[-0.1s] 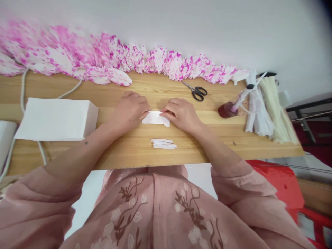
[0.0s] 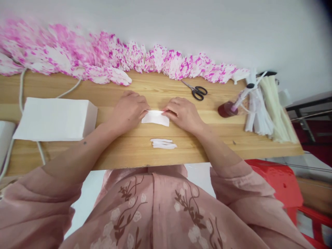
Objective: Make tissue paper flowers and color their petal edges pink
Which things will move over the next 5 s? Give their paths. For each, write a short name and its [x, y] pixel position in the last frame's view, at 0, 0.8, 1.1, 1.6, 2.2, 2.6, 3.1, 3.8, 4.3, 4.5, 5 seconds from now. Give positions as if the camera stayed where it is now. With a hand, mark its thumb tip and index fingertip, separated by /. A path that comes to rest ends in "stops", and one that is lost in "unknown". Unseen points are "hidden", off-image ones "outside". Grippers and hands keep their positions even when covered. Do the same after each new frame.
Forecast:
white tissue paper sheet: [156, 118] [157, 116] [156, 117] [156, 116] [158, 115] [157, 114] [157, 114] [157, 115] [159, 116] [159, 113] [165, 113]
left hand: [147, 110]/[146, 113] [146, 110]/[145, 113] [145, 110]/[145, 113] [143, 109]/[145, 112] [145, 110]/[146, 112] [147, 111]/[143, 114] [148, 111]/[143, 114] [148, 111]/[143, 112] [146, 111]/[144, 113] [145, 110]/[144, 110] [152, 108]/[153, 104]
right hand: [162, 113]/[163, 113] [165, 114]/[161, 108] [165, 112]/[163, 112] [166, 110]/[164, 112] [166, 106]/[166, 108] [167, 109]/[167, 113] [167, 111]/[166, 114] [167, 110]/[167, 115] [168, 111]/[167, 115] [170, 110]/[165, 109] [177, 110]/[180, 100]

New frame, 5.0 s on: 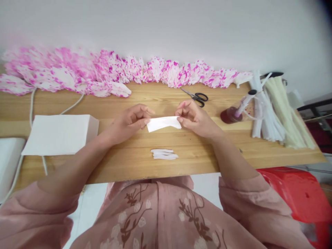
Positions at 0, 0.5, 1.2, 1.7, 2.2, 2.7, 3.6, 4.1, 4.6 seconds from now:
left hand: [150, 120]/[152, 114] [149, 120]/[151, 123] [151, 120]/[151, 122] [150, 120]/[150, 124] [149, 121]/[150, 125] [150, 122]/[150, 126] [150, 122]/[150, 126] [148, 122]/[147, 126] [147, 122]/[154, 125]
right hand: [177, 120]/[179, 110] [178, 123]/[173, 123] [172, 121]/[165, 120] [172, 122]/[168, 123] [167, 128]/[166, 120] [166, 131]/[167, 121] [170, 123]/[170, 126] [171, 123]/[167, 125] [171, 123]/[167, 127]

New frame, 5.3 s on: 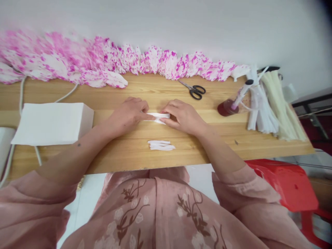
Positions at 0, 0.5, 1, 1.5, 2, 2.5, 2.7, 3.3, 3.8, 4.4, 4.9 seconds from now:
left hand: [146, 114]/[150, 120] [146, 114]/[152, 113] [149, 113]/[147, 115] [147, 116]/[145, 119] [145, 117]/[145, 124] [142, 119]/[145, 125] [144, 116]/[142, 123] [147, 116]/[148, 115] [153, 115]/[151, 117] stops
right hand: [161, 119]/[161, 115] [160, 115]/[163, 116] [163, 116]/[161, 116] [166, 116]/[162, 118] [166, 120]/[164, 123] [167, 122]/[163, 122] [166, 119]/[162, 119] [167, 116]/[162, 116] [168, 116]/[163, 116] [162, 123]/[163, 115] [165, 116]/[164, 116]

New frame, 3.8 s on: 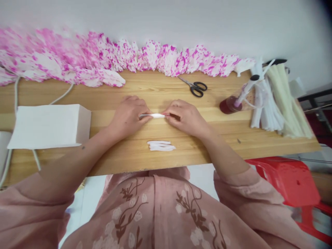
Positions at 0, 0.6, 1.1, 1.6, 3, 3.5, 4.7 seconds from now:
white tissue paper sheet: [156, 116] [157, 117] [157, 115] [155, 115] [147, 114] [150, 113] [155, 115]
left hand: [152, 114]/[150, 116] [153, 116]/[150, 116] [151, 114]/[149, 116] [151, 116]/[149, 115] [141, 97]/[137, 71] [153, 117]/[153, 107] [148, 114]/[149, 115]
right hand: [168, 115]/[162, 116] [162, 123]/[163, 114] [165, 116]/[163, 115] [155, 120]/[156, 115] [152, 114]/[150, 111] [152, 115]/[150, 112] [167, 108]/[166, 111]

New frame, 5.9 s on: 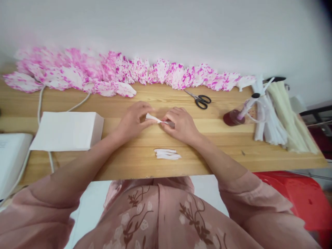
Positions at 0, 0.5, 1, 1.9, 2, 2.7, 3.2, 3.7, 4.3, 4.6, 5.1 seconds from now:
white tissue paper sheet: [157, 120] [158, 117] [156, 121] [163, 124] [163, 125] [163, 124] [163, 124] [163, 124] stops
left hand: [154, 117]/[156, 113] [139, 100]/[149, 96] [138, 100]/[143, 85] [156, 123]/[158, 125] stops
right hand: [162, 123]/[163, 123] [166, 119]/[166, 121] [162, 122]/[164, 124] [163, 130]/[163, 121] [169, 124]/[168, 118] [174, 117]/[172, 117] [173, 123]/[172, 124] [168, 126]/[170, 125] [165, 124]/[166, 127] stops

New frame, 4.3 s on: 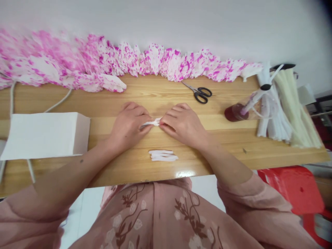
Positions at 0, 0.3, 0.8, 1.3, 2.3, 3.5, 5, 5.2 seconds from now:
white tissue paper sheet: [155, 122] [156, 122] [155, 122] [155, 123] [150, 118] [156, 115] [144, 98] [147, 100]
left hand: [152, 122]/[152, 123] [151, 122]/[152, 123] [152, 122]/[153, 123] [152, 121]/[153, 123] [153, 119]/[153, 110] [149, 116]/[148, 118] [133, 106]/[136, 108] [135, 106]/[138, 109]
right hand: [160, 123]/[162, 125] [159, 124]/[161, 125] [159, 122]/[161, 124] [159, 123]/[161, 122] [158, 119]/[159, 120] [170, 109]/[163, 107] [131, 109]/[142, 120] [133, 109]/[143, 116]

